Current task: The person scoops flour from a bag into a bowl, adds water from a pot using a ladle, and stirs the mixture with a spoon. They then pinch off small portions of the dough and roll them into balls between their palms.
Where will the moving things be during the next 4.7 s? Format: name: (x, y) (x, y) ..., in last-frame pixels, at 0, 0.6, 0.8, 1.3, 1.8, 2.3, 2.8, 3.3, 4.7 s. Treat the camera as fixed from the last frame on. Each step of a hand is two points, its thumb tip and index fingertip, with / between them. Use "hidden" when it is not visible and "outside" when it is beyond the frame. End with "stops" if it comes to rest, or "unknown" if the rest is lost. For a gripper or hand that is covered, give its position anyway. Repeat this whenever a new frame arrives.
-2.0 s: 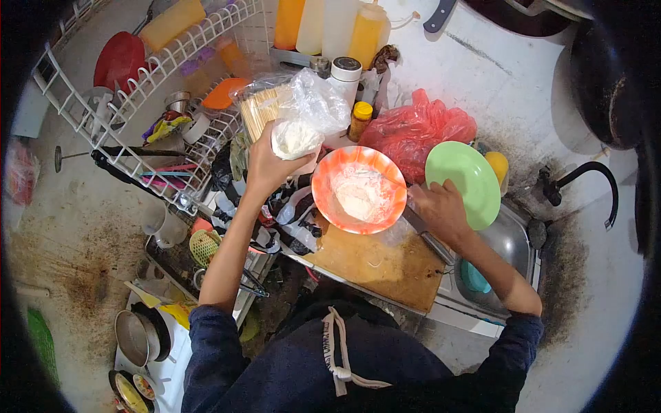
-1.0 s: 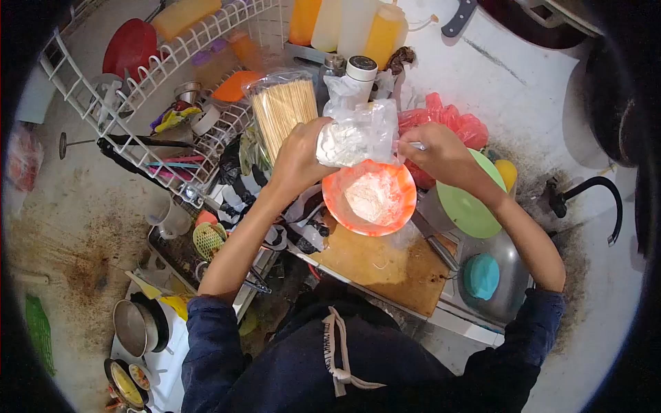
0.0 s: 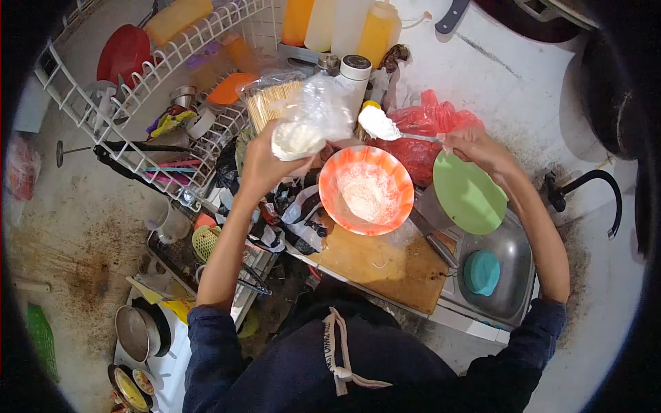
metal spoon: (401, 133) (398, 195) (396, 199) (397, 197) (402, 153) hidden hidden hidden hidden
small clear bag of flour: (308, 124) (385, 91) (397, 102) (384, 127) (377, 130) stops
tall clear bag of white flour: (342, 97) (342, 97) (342, 97) (342, 97) (342, 97) (335, 103) (324, 108) (329, 112) (333, 116)
left hand: (308, 158)/(289, 122) (393, 117)/(375, 85) (402, 124)/(387, 97) (382, 136)/(380, 117) (326, 88)/(307, 83) (325, 83)/(315, 70) (325, 86)/(318, 75) (337, 141)/(336, 126) (336, 106)/(338, 87)
right hand: (439, 141)/(445, 155) (424, 217)/(427, 214) (422, 218)/(427, 215) (423, 212)/(426, 211) (440, 157)/(440, 165) (371, 71)/(380, 74) (357, 94)/(364, 91) (358, 104)/(366, 111) (373, 102)/(388, 104)

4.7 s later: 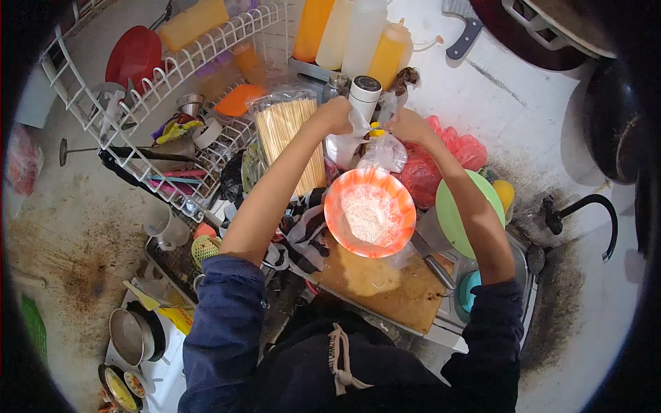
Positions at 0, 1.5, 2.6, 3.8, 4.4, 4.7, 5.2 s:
metal spoon: hidden (385, 115) (386, 215) hidden (382, 129) stops
left hand: (345, 127)/(348, 108) (355, 128)/(354, 109) (353, 125)/(348, 106) (364, 140)/(365, 117) (351, 121)/(352, 108) (347, 115)/(352, 101) (354, 112)/(353, 109)
right hand: (381, 125)/(396, 127) (395, 111)/(410, 115) (417, 237)/(411, 226) (365, 137)/(376, 137) (385, 128)/(389, 130) (389, 125)/(397, 131) (399, 124)/(404, 130)

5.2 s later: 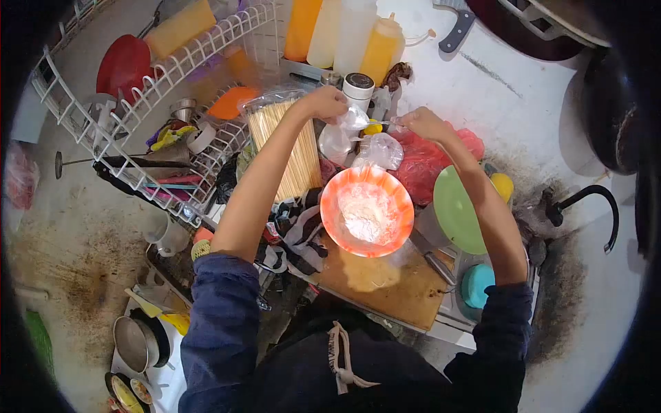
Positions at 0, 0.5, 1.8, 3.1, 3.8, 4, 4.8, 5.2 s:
orange and white bowl: (367, 211) (367, 211) (367, 211) (367, 211) (367, 211) (366, 212) (335, 291) (226, 392)
metal spoon: (378, 123) (400, 129) hidden (399, 136) (391, 226) (392, 228) (370, 274) (210, 391)
left hand: (347, 110)/(346, 107) (346, 110)/(346, 106) (353, 124)/(350, 110) (349, 109)/(346, 109) (354, 265)/(343, 254) (359, 241)/(347, 236) (318, 344)/(314, 320) outside/(232, 410)
right hand: (393, 121)/(399, 126) (429, 133)/(436, 143) (360, 127)/(371, 125) (427, 138)/(438, 153) (417, 251)/(412, 238) (422, 252)/(416, 240) (407, 281)/(412, 285) (230, 400)/(242, 398)

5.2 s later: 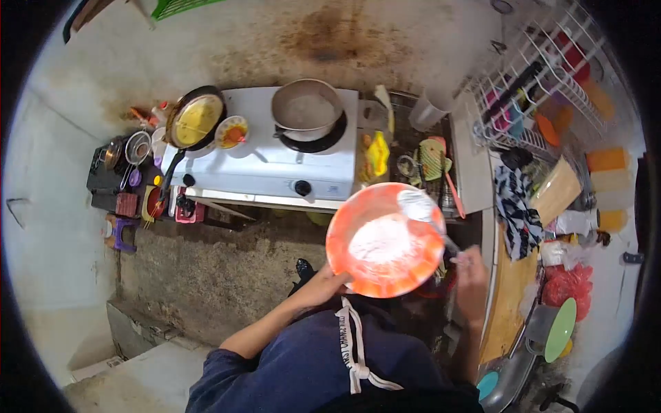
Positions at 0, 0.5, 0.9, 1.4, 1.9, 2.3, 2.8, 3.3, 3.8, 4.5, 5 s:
orange and white bowl: (385, 240) (288, 210) (293, 189) (324, 179) (322, 179) (281, 180) (268, 180) (264, 180) (265, 177) (284, 174) (280, 175)
metal spoon: (436, 227) (314, 199) (324, 179) (357, 191) (374, 196) (350, 103) (324, 99) (331, 93) (323, 120) (294, 154) (328, 96)
left hand: (354, 275)/(353, 255) (275, 242)/(274, 225) (281, 219)/(283, 209) (306, 204)/(308, 199) (297, 201)/(303, 197) (266, 207)/(269, 197) (257, 207)/(257, 197) (254, 207)/(256, 198) (255, 204)/(256, 194) (270, 200)/(268, 188) (267, 201)/(267, 190)
right hand: (464, 253)/(461, 263) (338, 213)/(342, 217) (343, 191)/(347, 193) (376, 193)/(384, 206) (395, 201)/(399, 213) (374, 120)/(372, 124) (338, 92)/(344, 93) (347, 85)/(349, 84) (345, 105)/(351, 103) (312, 156)/(314, 152) (349, 92)/(354, 90)

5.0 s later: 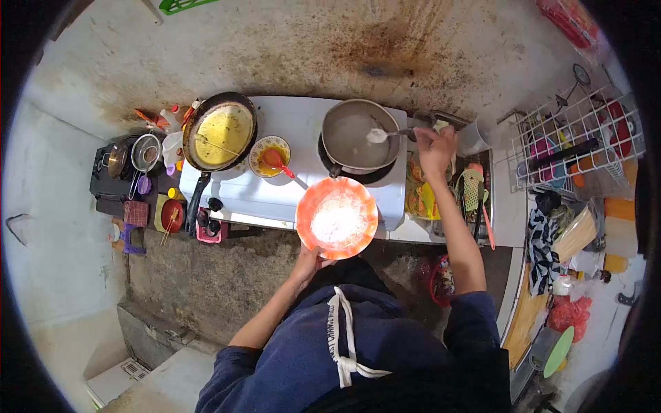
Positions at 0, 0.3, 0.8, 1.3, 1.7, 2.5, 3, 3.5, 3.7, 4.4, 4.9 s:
orange and white bowl: (337, 218) (331, 217) (328, 217) (330, 214) (335, 210) (345, 220) (364, 232) (363, 232) (364, 233) (424, 288) (492, 321)
metal spoon: (395, 133) (394, 137) (379, 153) (376, 157) (385, 165) (385, 218) (468, 228) (473, 219) (477, 222) (452, 297) (495, 333)
left hand: (325, 248)/(319, 231) (320, 248)/(314, 231) (317, 247)/(310, 231) (318, 245)/(309, 226) (323, 240)/(317, 223) (329, 250)/(326, 232) (343, 257)/(344, 239) (344, 256)/(344, 240) (341, 258)/(344, 242) (396, 292)/(404, 275) (476, 324)/(477, 312)
right hand: (419, 133)/(424, 130) (418, 136)/(421, 135) (405, 154)/(409, 150) (408, 153)/(412, 149) (422, 165)/(425, 165) (418, 236)/(419, 237) (484, 251)/(484, 253) (487, 231)/(488, 234) (489, 257)/(482, 252) (449, 333)/(443, 325) (497, 368)/(495, 368)

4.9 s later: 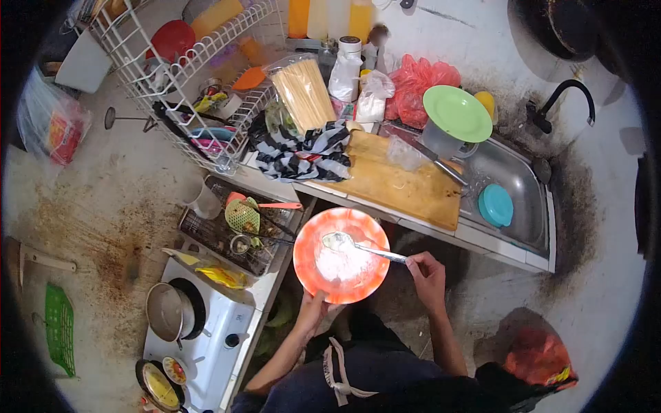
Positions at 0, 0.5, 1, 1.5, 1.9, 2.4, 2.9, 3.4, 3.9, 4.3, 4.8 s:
orange and white bowl: (342, 256) (374, 193) (347, 195) (350, 200) (346, 209) (322, 228) (279, 287) (234, 368) (219, 377) (218, 372) (215, 371)
metal spoon: (366, 249) (430, 181) (432, 164) (419, 178) (419, 178) (418, 178) hidden hidden hidden hidden hidden
cream plastic ladle: (356, 127) (356, 127) (356, 127) (356, 127) (356, 125) (364, 124) (351, 196) (183, 315) (162, 299) (159, 306) (170, 324)
left hand: (325, 288)/(323, 275) (361, 227)/(356, 217) (333, 227)/(334, 220) (335, 229)/(333, 226) (331, 242)/(326, 233) (317, 266)/(311, 254) (288, 320)/(284, 310) (250, 390)/(242, 384) (235, 398)/(228, 393) (232, 392)/(227, 387) (231, 391)/(224, 386)
right hand: (409, 263)/(408, 264) (470, 197)/(469, 203) (455, 180)/(457, 179) (434, 204)/(435, 200) (367, 135)/(364, 128) (375, 126)/(366, 123) (335, 185)/(333, 187) (165, 328)/(164, 324) (150, 307)/(148, 303) (147, 313)/(146, 309) (151, 322)/(151, 319)

